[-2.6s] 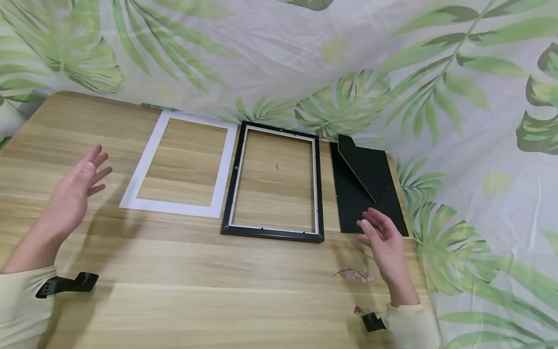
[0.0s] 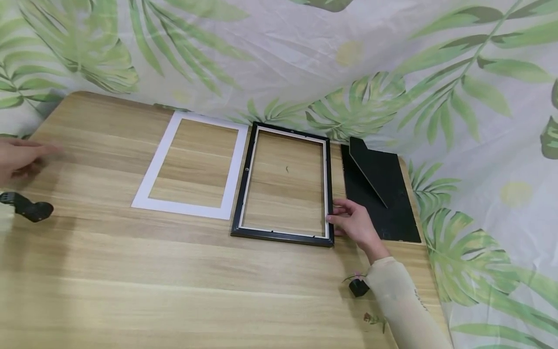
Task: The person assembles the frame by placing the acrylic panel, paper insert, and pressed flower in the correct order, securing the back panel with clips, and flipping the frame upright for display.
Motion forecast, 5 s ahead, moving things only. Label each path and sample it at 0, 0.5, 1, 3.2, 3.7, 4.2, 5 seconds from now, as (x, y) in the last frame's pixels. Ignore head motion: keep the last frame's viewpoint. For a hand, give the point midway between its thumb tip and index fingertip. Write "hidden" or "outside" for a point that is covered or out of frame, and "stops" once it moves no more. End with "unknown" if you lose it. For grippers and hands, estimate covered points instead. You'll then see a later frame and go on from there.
clear acrylic panel: (100, 153) (100, 153) (100, 153) hidden hidden hidden (158, 170)

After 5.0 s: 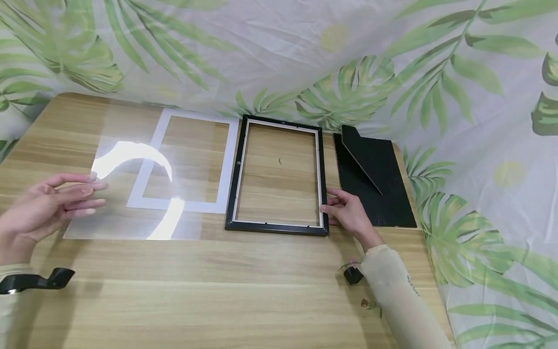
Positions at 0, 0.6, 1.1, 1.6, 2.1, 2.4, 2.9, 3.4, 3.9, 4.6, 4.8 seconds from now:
clear acrylic panel: (144, 167) (199, 170) (233, 172) (260, 173) (274, 171) (279, 170) stops
left hand: (86, 186) (140, 187) (178, 188) (208, 185) (225, 180) (229, 179) (232, 177) stops

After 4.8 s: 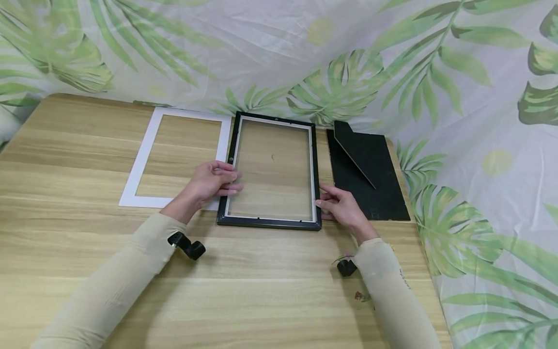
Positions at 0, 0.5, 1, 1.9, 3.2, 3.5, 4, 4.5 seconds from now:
left hand: (226, 172) (224, 172) (224, 173) (222, 167) (222, 169) (221, 169) (221, 170) (202, 169)

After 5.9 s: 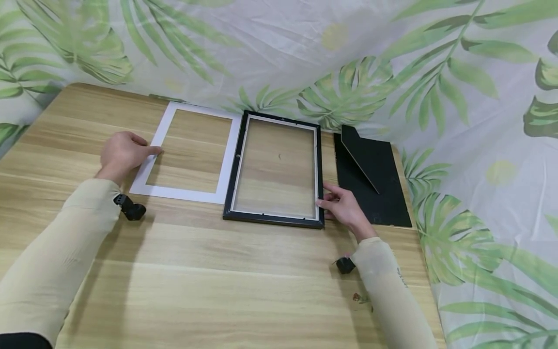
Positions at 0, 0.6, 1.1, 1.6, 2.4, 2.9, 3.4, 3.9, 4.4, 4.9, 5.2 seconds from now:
white paper mat insert: (190, 151) (190, 150) (190, 150) (188, 149) (188, 148) (186, 148) (183, 148) (181, 148) (187, 146) (206, 149) (221, 153)
left hand: (146, 149) (147, 151) (148, 151) (145, 150) (145, 147) (141, 146) (139, 150) (135, 151) (138, 150) (159, 154) (173, 156)

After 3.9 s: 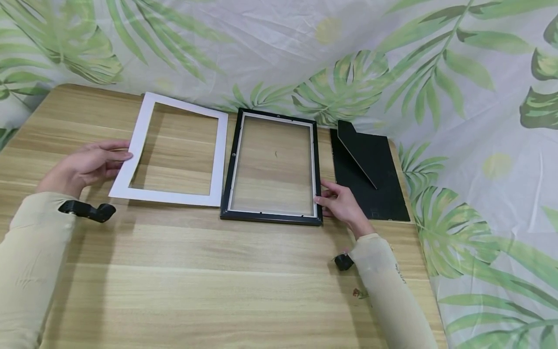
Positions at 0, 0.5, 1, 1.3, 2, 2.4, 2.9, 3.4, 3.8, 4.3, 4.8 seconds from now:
white paper mat insert: (174, 148) (180, 146) (200, 149) (216, 152) (246, 157) (261, 161) (271, 162) stops
left hand: (128, 153) (130, 151) (152, 155) (167, 156) (199, 160) (215, 161) (224, 160) (230, 159) stops

